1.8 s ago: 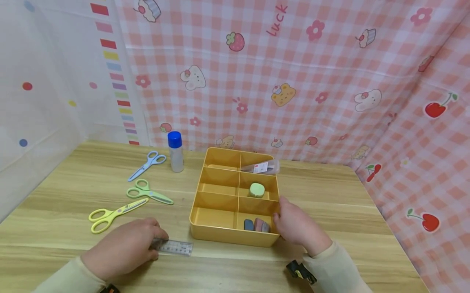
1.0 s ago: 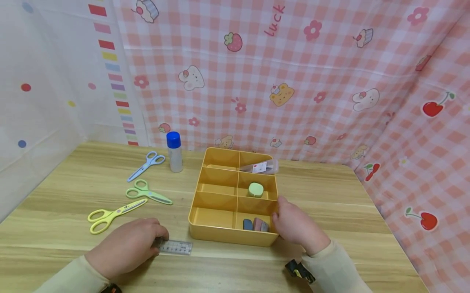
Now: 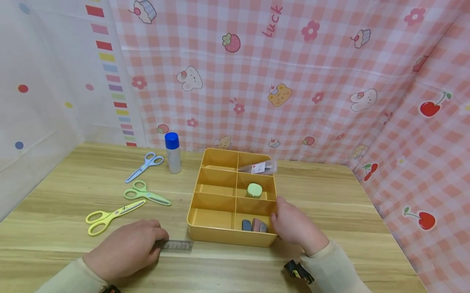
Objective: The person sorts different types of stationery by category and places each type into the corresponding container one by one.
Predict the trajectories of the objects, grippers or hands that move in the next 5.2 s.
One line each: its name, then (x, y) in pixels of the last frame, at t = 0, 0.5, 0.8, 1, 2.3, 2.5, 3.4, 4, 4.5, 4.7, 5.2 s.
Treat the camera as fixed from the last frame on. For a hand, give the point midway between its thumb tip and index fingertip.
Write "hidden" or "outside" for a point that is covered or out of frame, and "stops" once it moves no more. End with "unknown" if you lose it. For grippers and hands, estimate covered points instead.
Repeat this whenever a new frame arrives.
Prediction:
clear plastic ruler: (171, 245) (172, 244) (172, 244) (171, 242) (174, 244) (175, 242) (186, 216) (205, 207) (203, 201) (201, 200) (199, 201)
left hand: (165, 243) (163, 241) (162, 242) (161, 241) (168, 247) (169, 243) (185, 214) (204, 209) stops

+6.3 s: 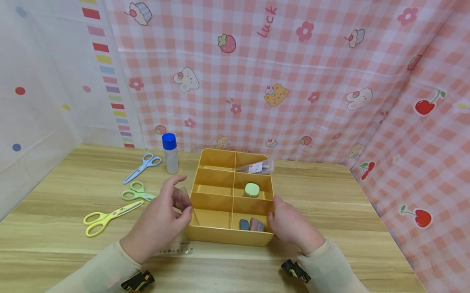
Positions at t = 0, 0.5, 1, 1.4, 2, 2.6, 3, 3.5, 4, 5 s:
clear plastic ruler: (189, 203) (188, 205) (190, 208) (190, 208) (193, 213) stops
left hand: (190, 190) (191, 194) (190, 196) (188, 197) (187, 201) (188, 205) (189, 207) (189, 207) (187, 198) (174, 242)

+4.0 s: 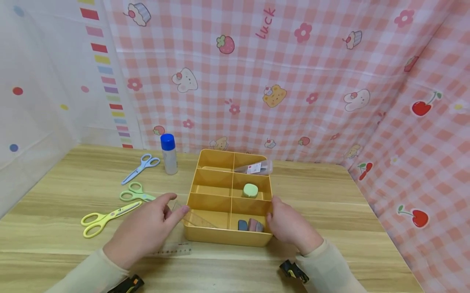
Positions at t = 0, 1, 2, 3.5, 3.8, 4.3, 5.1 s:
clear plastic ruler: (167, 249) (167, 249) (169, 251) (175, 244) (177, 235) (176, 214) (173, 206)
left hand: (185, 198) (173, 243) (167, 247) (167, 240) (170, 235) (179, 218) (178, 178)

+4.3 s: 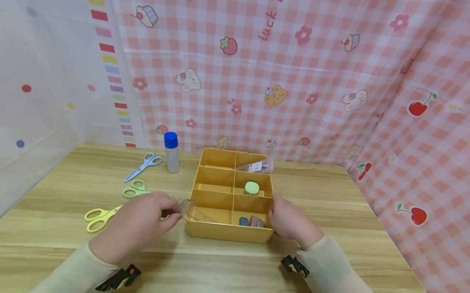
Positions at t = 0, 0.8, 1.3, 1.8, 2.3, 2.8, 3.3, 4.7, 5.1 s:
clear plastic ruler: (180, 208) (178, 198) (188, 193) (196, 195) (195, 201) (193, 204) (195, 206) (204, 210) (205, 212)
left hand: (182, 213) (182, 173) (185, 166) (189, 171) (190, 177) (189, 181) (189, 189) (195, 201) (196, 202)

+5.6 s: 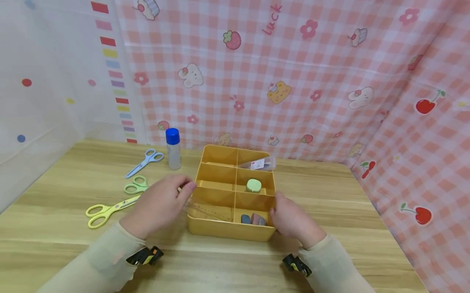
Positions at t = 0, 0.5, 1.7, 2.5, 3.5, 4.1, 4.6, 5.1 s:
yellow scissors: (112, 209) (112, 209) (115, 207) (114, 208) (114, 207) (125, 191) (151, 178) (171, 174)
left hand: (196, 185) (152, 179) (119, 213) (115, 213) (111, 210) (123, 198) (149, 183) (169, 177)

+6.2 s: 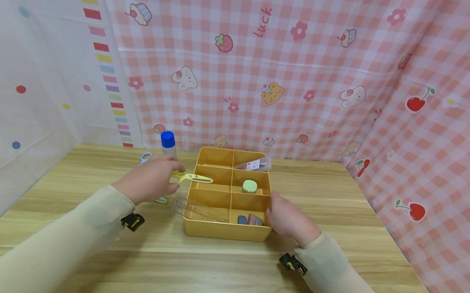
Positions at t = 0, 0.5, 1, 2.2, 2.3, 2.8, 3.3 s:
yellow scissors: (184, 177) (191, 178) (196, 180) (201, 184) (201, 184) (203, 184) (205, 185)
left hand: (184, 177) (191, 178) (198, 181) (204, 184) stops

